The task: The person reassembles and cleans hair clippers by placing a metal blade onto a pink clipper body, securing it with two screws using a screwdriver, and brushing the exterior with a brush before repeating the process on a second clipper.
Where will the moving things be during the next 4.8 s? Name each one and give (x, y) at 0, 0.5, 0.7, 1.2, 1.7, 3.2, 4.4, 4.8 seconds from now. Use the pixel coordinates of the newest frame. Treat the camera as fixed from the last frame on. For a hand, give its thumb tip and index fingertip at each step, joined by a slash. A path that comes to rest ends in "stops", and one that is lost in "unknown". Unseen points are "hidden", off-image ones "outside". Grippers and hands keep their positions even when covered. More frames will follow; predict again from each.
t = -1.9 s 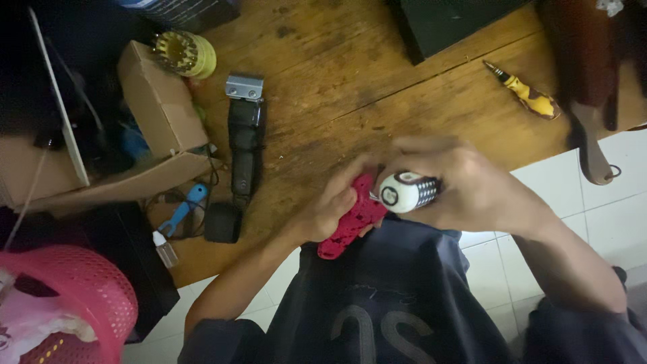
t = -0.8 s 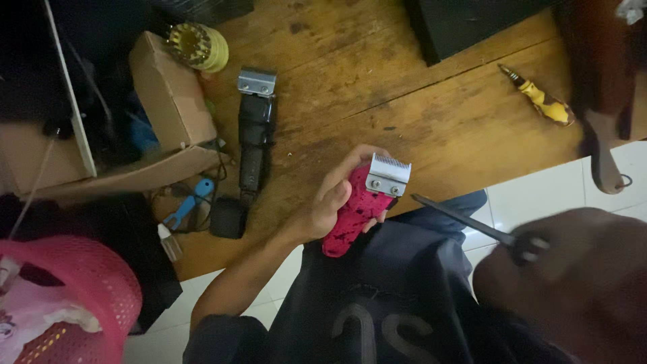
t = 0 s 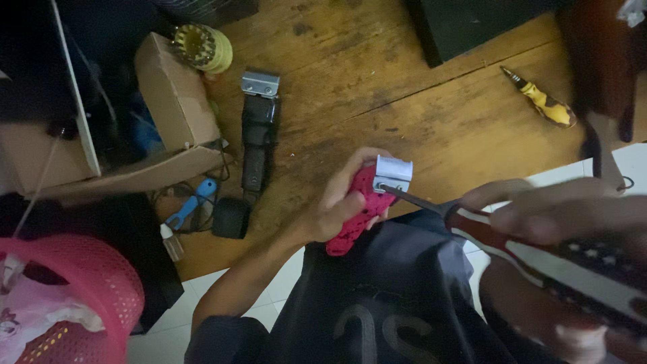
pink and yellow hair clipper: (366, 204) (342, 167) (342, 168) (343, 166) (347, 164) (339, 180) (337, 173) (319, 160)
American flag screwdriver: (505, 246) (497, 234) (500, 220) (505, 202) (507, 205) (485, 200) (465, 189) (456, 144)
left hand: (363, 198)/(392, 161) (363, 180)/(353, 135) (362, 178)/(354, 134) (361, 175)/(354, 130) (362, 173)/(358, 128) (354, 189)/(348, 146) (352, 180)/(345, 139) (348, 163)/(331, 121)
right hand: (580, 336)/(536, 239) (542, 302)/(564, 234) (576, 267)/(582, 210) (575, 248)/(596, 186) (566, 233)/(566, 199) (548, 229)/(560, 191) (514, 190)/(498, 183) (475, 167)/(499, 153)

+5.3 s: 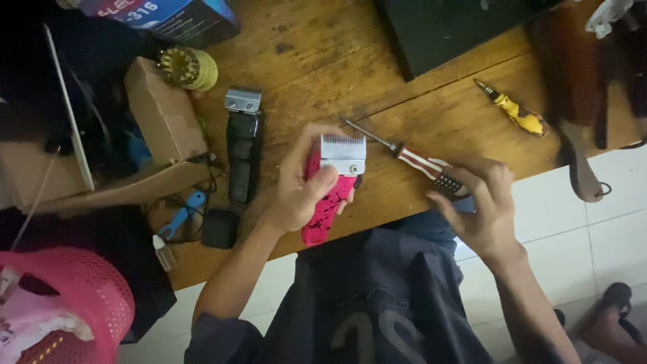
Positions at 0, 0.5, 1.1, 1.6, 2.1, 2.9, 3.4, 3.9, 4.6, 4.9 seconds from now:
pink and yellow hair clipper: (331, 192) (334, 200) (337, 188) (332, 195) (336, 201) (352, 210) (353, 224) (334, 211) stops
American flag screwdriver: (412, 160) (425, 129) stops
large wooden brush: (571, 96) (567, 97) (435, 220) (446, 200) (407, 212) (410, 155) (463, 137) (417, 180) (384, 182) (379, 159)
left hand: (336, 168)/(342, 139) (312, 180)/(351, 153) (364, 204)/(352, 166) (361, 208)/(344, 171) (360, 224)/(353, 167) (371, 232)/(371, 181) (360, 242)/(368, 181) (357, 229)/(329, 174) (359, 228)/(320, 183) (363, 227)/(322, 171)
right hand: (432, 194)/(454, 170) (557, 157)/(574, 141) (458, 240)/(463, 224) (450, 232)/(447, 221) (435, 223)/(445, 196) (435, 201)/(458, 162) (467, 184)/(489, 159) (445, 220)/(453, 192) (422, 211)/(433, 175) (416, 201)/(427, 162)

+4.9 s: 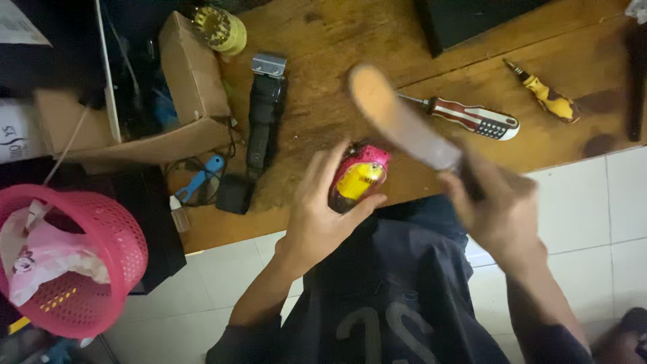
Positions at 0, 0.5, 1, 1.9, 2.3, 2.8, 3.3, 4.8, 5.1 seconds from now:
pink and yellow hair clipper: (357, 179) (345, 169) (348, 147) (341, 132) (334, 150) (344, 158) (328, 167) (339, 192) (335, 195)
large wooden brush: (406, 129) (442, 109) (372, 194) (359, 180) (418, 133) (420, 160) (412, 163) (431, 135) (427, 141)
left hand: (383, 198)/(348, 138) (373, 189)/(339, 127) (374, 190)/(320, 121) (256, 128)/(329, 84) (319, 139)/(338, 101) (319, 124)/(346, 129) (295, 133)/(350, 119) (325, 152)/(374, 154) (323, 165)/(381, 171)
right hand: (438, 181)/(453, 141) (457, 171)/(474, 136) (428, 207)/(441, 177) (400, 216)/(399, 172) (440, 185)/(457, 141) (452, 196)/(462, 151) (448, 200)/(454, 156) (460, 175)/(473, 135) (459, 181)/(471, 143)

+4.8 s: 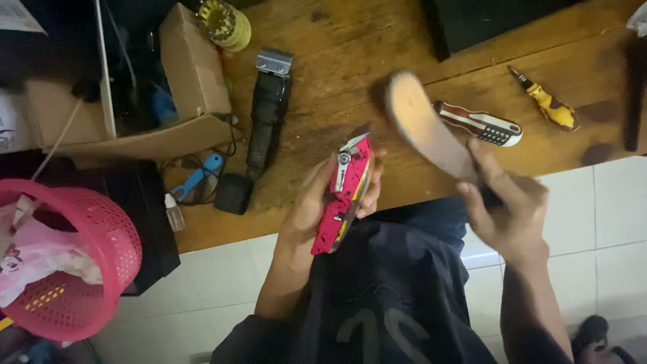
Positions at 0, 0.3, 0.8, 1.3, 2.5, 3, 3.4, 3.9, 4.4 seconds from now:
pink and yellow hair clipper: (343, 194) (339, 197) (328, 198) (314, 183) (334, 99) (332, 88) (329, 87) (329, 94) (321, 110)
large wooden brush: (435, 140) (429, 145) (407, 162) (504, 98) outside outside (636, 98) (607, 84) (612, 76)
left hand: (329, 153)/(378, 157) (328, 167)/(385, 174) (320, 166)/(360, 195) (338, 189)/(335, 154) (359, 125)/(326, 75) (354, 107)/(334, 58) (351, 103)/(336, 57) (360, 112)/(350, 72) (400, 190)/(409, 171)
right hand: (462, 180)/(477, 141) (460, 186)/(474, 149) (440, 194)/(448, 152) (504, 152)/(533, 124) outside outside (630, 157)/outside (597, 145)/(623, 131) (595, 142)/(620, 130)

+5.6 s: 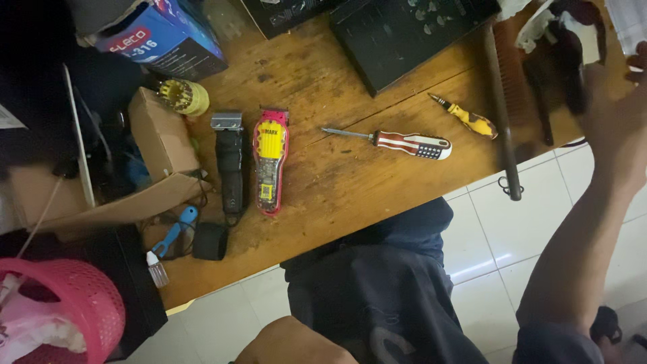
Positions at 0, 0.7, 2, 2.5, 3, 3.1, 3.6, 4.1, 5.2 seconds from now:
maroon and silver corded hair clipper: (586, 49) (609, 58) hidden hidden hidden hidden hidden hidden (331, 210)
left hand: outside outside/(369, 347) (395, 346)/(399, 324) (396, 354)/(401, 335) outside/(410, 345) (403, 362)/(409, 344) outside/(413, 348) outside/(415, 355) (315, 203)/(349, 164)
right hand: (598, 88)/(632, 68) (596, 80)/(611, 69) unknown

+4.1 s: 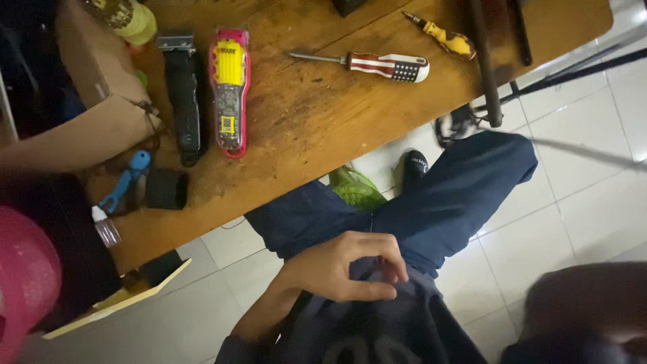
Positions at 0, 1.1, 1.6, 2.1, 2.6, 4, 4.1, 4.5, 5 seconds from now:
large wooden brush: (485, 35) (485, 35) (485, 35) (485, 35) outside outside stops
maroon and silver corded hair clipper: hidden (315, 105) (271, 41) (294, 47) (303, 70) (307, 83) (309, 87) (307, 88) (316, 96)
small yellow screwdriver: (441, 35) (441, 35) (441, 35) (441, 35) (435, 25) (362, 86) (359, 80) (363, 82) (364, 77)
left hand: (394, 298)/(398, 280) (289, 122)/(326, 84) (243, 46)/(285, 22) (254, 33)/(315, 34) (271, 51)/(318, 52) (295, 92)/(317, 73) (297, 99)/(322, 82) (305, 105)/(319, 78) (313, 115)/(312, 66)
right hand: (595, 209)/(622, 207) (327, 166)/(351, 107) (405, 66)/(420, 18) (412, 50)/(426, 25) (441, 41)/(446, 27) (358, 75)/(374, 61) (354, 76)/(368, 60) (372, 83)/(391, 57) (359, 107)/(364, 57)

